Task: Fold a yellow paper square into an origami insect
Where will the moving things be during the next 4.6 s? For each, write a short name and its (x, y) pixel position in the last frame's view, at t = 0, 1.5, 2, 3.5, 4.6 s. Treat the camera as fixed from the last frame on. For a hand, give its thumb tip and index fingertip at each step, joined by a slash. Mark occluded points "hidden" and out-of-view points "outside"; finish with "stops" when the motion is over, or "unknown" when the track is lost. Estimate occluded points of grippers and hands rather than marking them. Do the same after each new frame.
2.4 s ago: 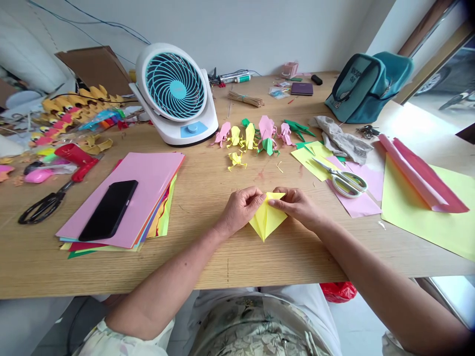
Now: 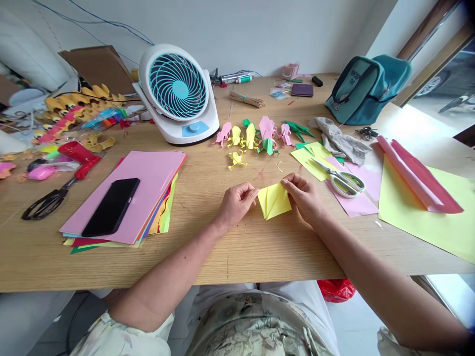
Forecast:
folded yellow origami paper: (274, 201) (274, 185) (273, 184) (268, 208) (260, 202)
left hand: (259, 190)/(254, 201) (269, 199)/(260, 203) (271, 204)/(262, 214) (262, 203)/(268, 198) (262, 197)/(260, 199)
right hand: (281, 180)/(285, 188) (295, 173)/(285, 174) (282, 190)/(271, 173) (274, 194)/(269, 192) (272, 197)/(269, 194)

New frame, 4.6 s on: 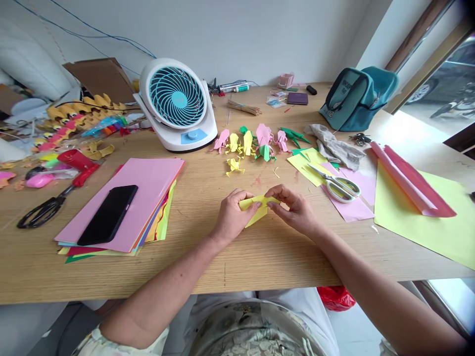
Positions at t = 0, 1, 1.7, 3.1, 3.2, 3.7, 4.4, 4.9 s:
left hand: (260, 203)/(258, 205) (263, 201)/(262, 198) (257, 194)/(262, 186) (255, 192)/(252, 202) (255, 192)/(254, 202) (256, 195)/(258, 192) (260, 198)/(262, 190) (256, 200)/(258, 191)
right hand: (269, 203)/(266, 200) (268, 203)/(266, 195) (267, 204)/(264, 207) (266, 205)/(261, 194) (266, 206)/(260, 194) (265, 212)/(252, 202) (271, 208)/(257, 206) (277, 200)/(264, 193)

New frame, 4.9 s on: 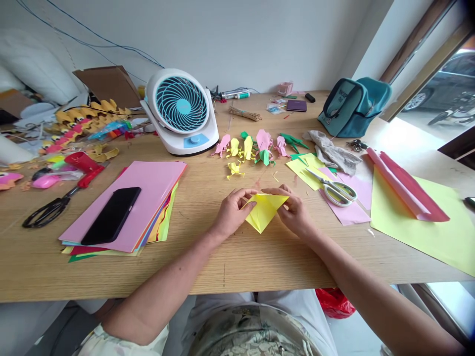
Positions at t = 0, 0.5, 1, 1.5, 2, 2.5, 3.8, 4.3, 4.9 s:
folded yellow origami paper: (263, 211) (262, 212) (260, 218) (267, 221) (262, 222) (257, 225) (262, 217) (262, 211) (258, 210)
left hand: (256, 203)/(258, 195) (256, 202)/(259, 196) (251, 209)/(258, 209) (256, 220)/(265, 222) (252, 214)/(262, 211) (256, 213)/(254, 210) (264, 213)/(260, 207) stops
right hand: (276, 203)/(263, 196) (276, 204)/(272, 204) (286, 218)/(274, 214) (288, 217)/(276, 217) (277, 215)/(268, 205) (269, 222)/(260, 225) (267, 209)/(267, 201) (273, 199)/(282, 212) (265, 211)/(275, 217)

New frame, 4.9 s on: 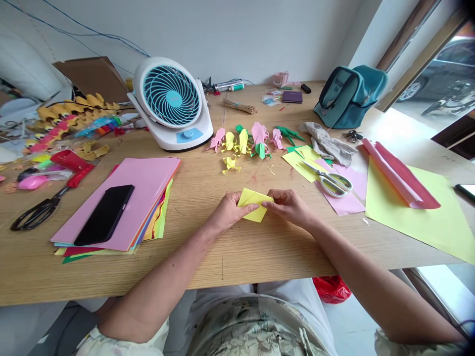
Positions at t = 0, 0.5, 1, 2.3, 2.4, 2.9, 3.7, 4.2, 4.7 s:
folded yellow origami paper: (255, 204) (254, 203) (255, 196) (256, 188) (256, 188) (259, 206) stops
left hand: (262, 206)/(259, 202) (262, 206)/(259, 203) (260, 203)/(257, 200) (252, 192)/(246, 198) (254, 194)/(248, 199) (253, 205)/(257, 202) (249, 218)/(255, 216) (250, 214)/(251, 216) (249, 213)/(248, 216)
right hand: (261, 205)/(271, 210) (259, 207)/(269, 217) (260, 207)/(266, 210) (274, 194)/(268, 184) (272, 198)/(265, 189) (267, 211)/(263, 210) (269, 220)/(271, 223) (269, 217)/(272, 223) (269, 216)/(273, 219)

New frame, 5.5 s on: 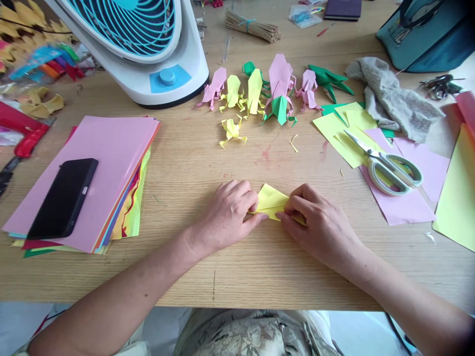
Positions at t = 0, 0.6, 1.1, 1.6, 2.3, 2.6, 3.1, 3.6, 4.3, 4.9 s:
left hand: (263, 213)/(252, 213) (265, 211)/(253, 212) (266, 211)/(252, 210) (266, 211)/(253, 210) (267, 211)/(252, 210) (266, 210)/(253, 210) (267, 210)/(252, 210) (253, 205)/(245, 209) (261, 240)/(273, 221) (260, 246)/(273, 220)
right hand: (283, 212)/(291, 219) (290, 212)/(288, 212) (312, 245)/(291, 232) (297, 245)/(282, 227) (302, 249)/(284, 231) (297, 247)/(279, 225) (292, 247)/(278, 221) (290, 246)/(278, 221) (286, 247)/(274, 217) (290, 250)/(277, 221)

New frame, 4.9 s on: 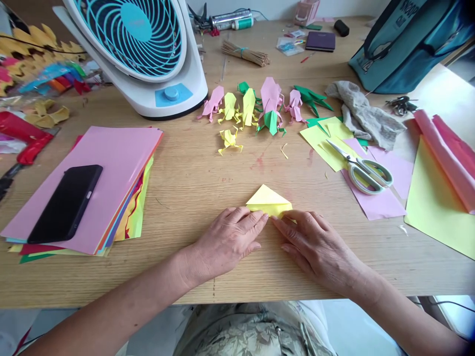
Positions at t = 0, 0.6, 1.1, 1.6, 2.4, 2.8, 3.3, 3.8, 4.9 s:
left hand: (257, 243)/(268, 218) (260, 246)/(270, 218) (281, 257)/(274, 218) (268, 253)/(262, 213) (273, 246)/(260, 210) (268, 245)/(260, 210) (265, 240)/(255, 207) (270, 242)/(277, 214) (255, 229)/(248, 228)
right hand: (284, 245)/(272, 218) (280, 238)/(274, 211) (280, 239)/(274, 212) (280, 240)/(275, 213) (273, 242)/(271, 215) (272, 238)/(271, 210) (269, 234)/(274, 210) (273, 242)/(271, 219) (286, 231)/(282, 210)

